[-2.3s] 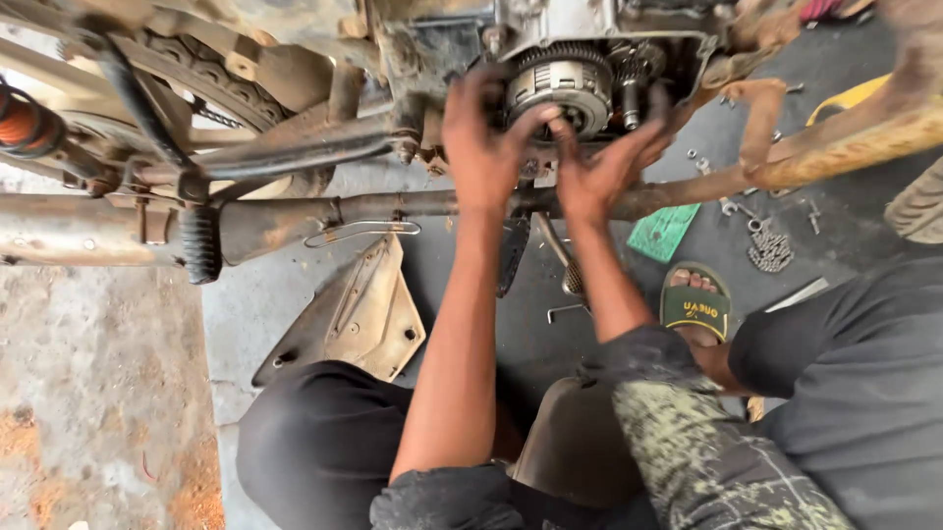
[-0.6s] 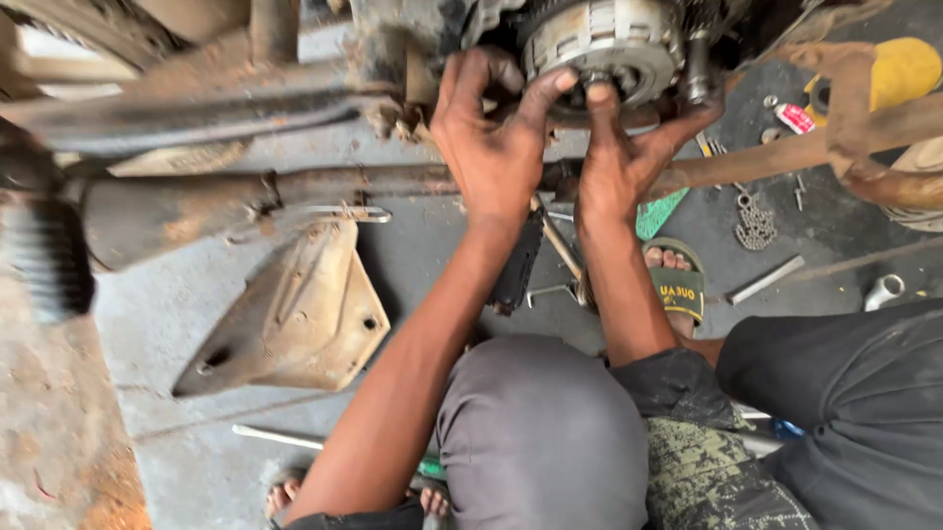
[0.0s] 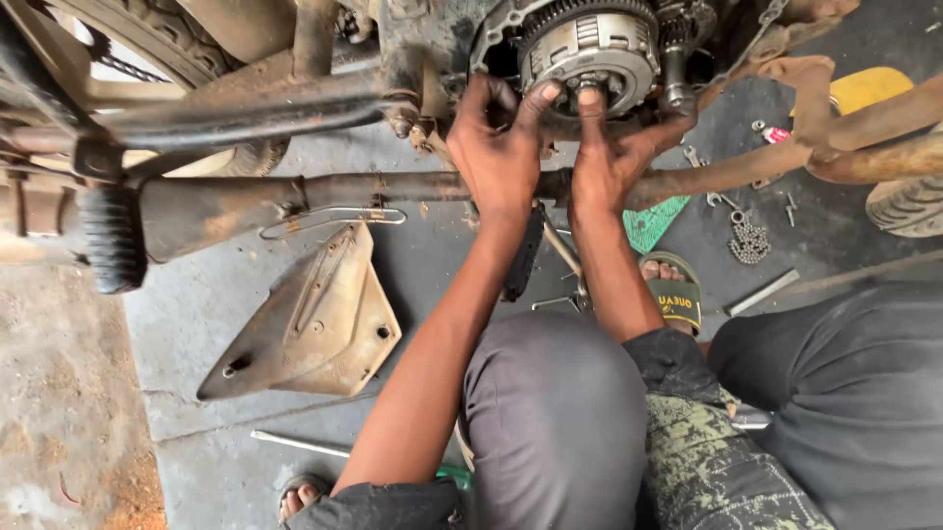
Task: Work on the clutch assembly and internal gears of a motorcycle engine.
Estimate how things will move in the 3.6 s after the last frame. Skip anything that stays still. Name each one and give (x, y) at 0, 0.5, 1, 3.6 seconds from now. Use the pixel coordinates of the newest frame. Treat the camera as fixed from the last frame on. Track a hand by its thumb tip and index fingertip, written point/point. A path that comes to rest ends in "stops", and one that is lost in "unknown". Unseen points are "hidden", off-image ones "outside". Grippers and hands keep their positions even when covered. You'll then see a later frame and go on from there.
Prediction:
left hand: (553, 87)/(510, 119) (563, 99)/(527, 80) (603, 78)/(576, 49) (634, 508)/(634, 477)
right hand: (585, 99)/(692, 109) (585, 106)/(697, 104) (590, 116)/(687, 100) (794, 449)/(786, 403)

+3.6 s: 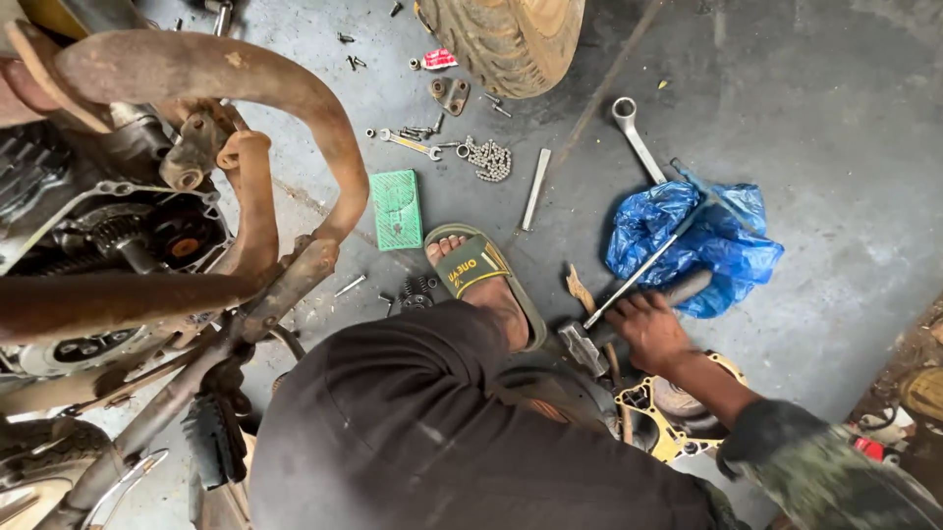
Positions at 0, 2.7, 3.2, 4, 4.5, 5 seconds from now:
flat steel chisel: (536, 188) (325, 231) (316, 213) (311, 235) (317, 249) (321, 262)
short sledgehammer with dark handle: (616, 328) hidden outside outside outside outside
left hand: outside (129, 518)/(118, 473) (111, 492)/(117, 475) (85, 529)/(104, 497) (104, 515)/(122, 483) (114, 510)/(135, 480)

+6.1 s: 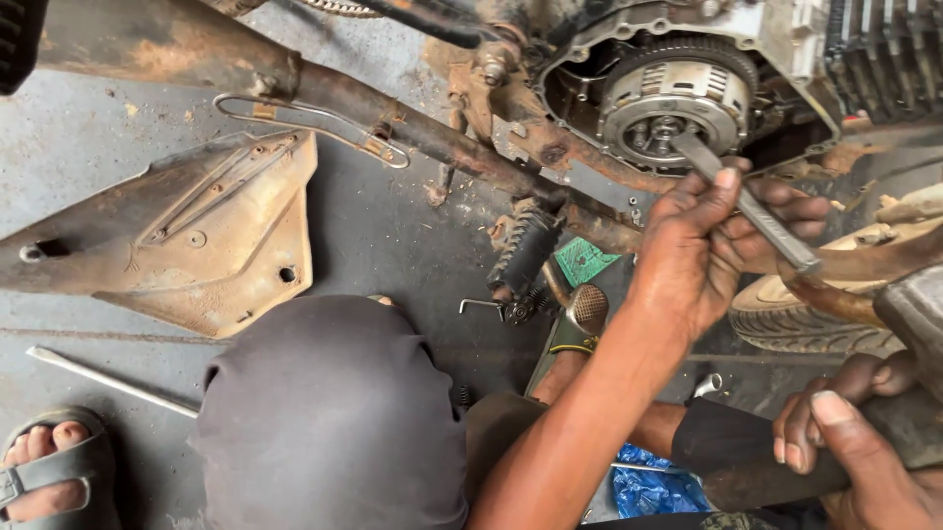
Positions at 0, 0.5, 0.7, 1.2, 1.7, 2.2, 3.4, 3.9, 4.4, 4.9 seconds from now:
flat steel chisel: (746, 202) (750, 183) (748, 180) (727, 186) (697, 199) (641, 186) (641, 223) (626, 202) (638, 174) (642, 153)
short sledgehammer with dark handle: (899, 405) (867, 357) (891, 370) (828, 362) (770, 351) (744, 336) (797, 341) (739, 313) (751, 300) (718, 294)
left hand: (720, 174)/(735, 182) (723, 164)/(736, 173) (721, 164)/(734, 172) (709, 167)/(718, 168) (704, 171)/(702, 172) (664, 170)/(648, 167) (652, 208)/(648, 207) (597, 109)/(605, 80) (564, 85)/(588, 63) (568, 75)/(596, 53)
right hand: (838, 398)/(870, 376) (813, 364)/(844, 346) (806, 358)/(823, 357) (743, 346)/(773, 347) (707, 343)/(730, 329) (709, 327)/(726, 317) (780, 315)/(784, 315) (723, 282)/(723, 289) (717, 288)/(727, 281) (683, 293)/(694, 282)

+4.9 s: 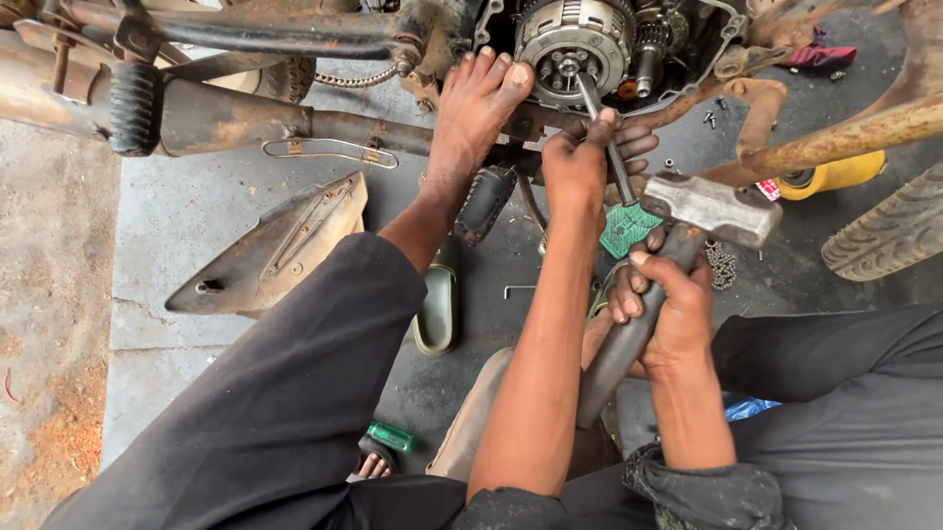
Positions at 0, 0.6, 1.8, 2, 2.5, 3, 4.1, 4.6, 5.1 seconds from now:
flat steel chisel: (606, 137) (609, 130) (614, 116) (611, 120) (613, 110) (608, 109) (643, 72) (638, 44) (634, 64)
short sledgehammer with dark handle: (679, 253) (689, 262) (669, 249) (672, 245) (672, 234) (663, 238) (808, 142) (801, 120) (731, 162)
left hand: (515, 91)/(528, 66) (510, 85)/(529, 59) (512, 90)/(521, 67) (513, 86)/(514, 69) (509, 83)/(509, 64) (503, 83)/(505, 61) (510, 83)/(524, 56) (505, 84)/(521, 59) (499, 88)/(517, 63)
right hand: (641, 259)/(653, 246) (644, 264)/(659, 254) (615, 246)/(634, 250) (624, 240)/(642, 242) (624, 241)/(634, 240) (612, 239)/(623, 239) (763, 175)/(773, 195) (762, 137)/(771, 147) (675, 154)/(696, 143)

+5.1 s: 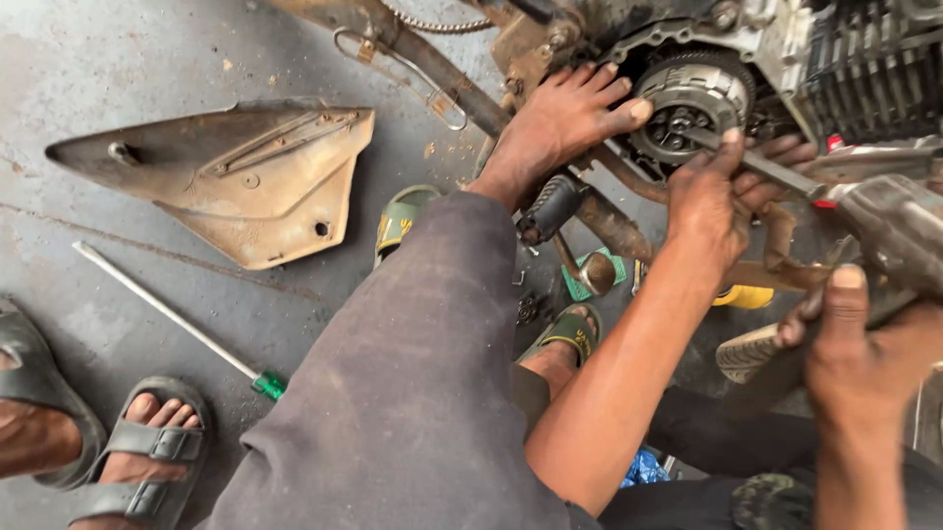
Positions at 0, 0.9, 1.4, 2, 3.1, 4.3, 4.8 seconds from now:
flat steel chisel: (754, 162) (736, 167) (733, 158) (728, 173) (695, 185) (670, 174) (680, 208)
short sledgehammer with dark handle: (878, 287) (831, 311) (806, 293) (797, 319) (749, 332) (735, 299) (738, 333)
left hand: (613, 115)/(645, 103) (615, 113)/(641, 98) (610, 109)/(637, 95) (607, 103)/(633, 89) (613, 115)/(639, 100) (618, 118)/(628, 92) (611, 120)/(627, 106)
right hand: (835, 260)/(834, 257) (790, 283)/(787, 286) (769, 272)/(776, 275) (744, 282)/(764, 275) (717, 306)/(707, 318) (712, 290)/(695, 308) (708, 310)/(692, 323)

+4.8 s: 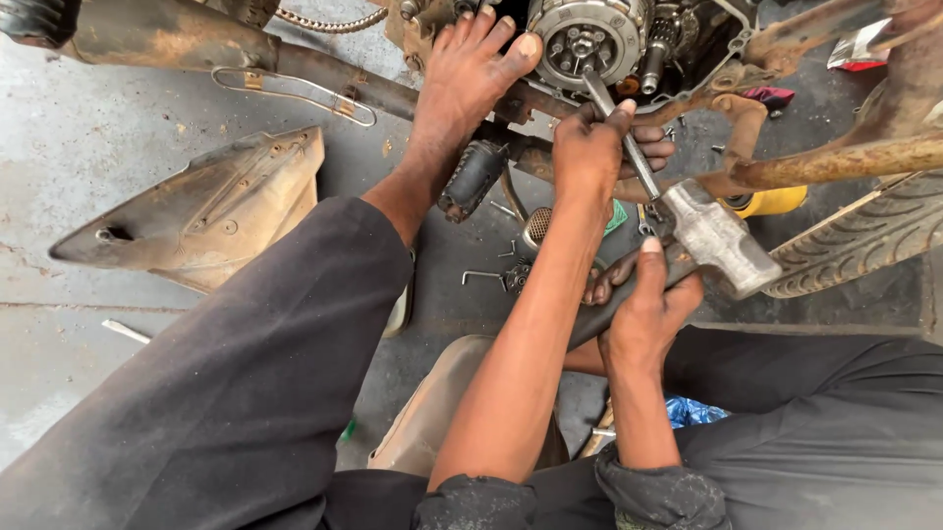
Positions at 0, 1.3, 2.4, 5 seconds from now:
flat steel chisel: (622, 134) (619, 120) (623, 107) (617, 154)
short sledgehammer with dark handle: (685, 261) (647, 261) (662, 239) hidden
left hand: (516, 65)/(529, 43) (519, 56)/(531, 38) (521, 51)/(531, 27) (613, 115)/(611, 121)
right hand: (647, 244)/(636, 261) (643, 246)/(618, 256) (660, 232)/(637, 240) unknown

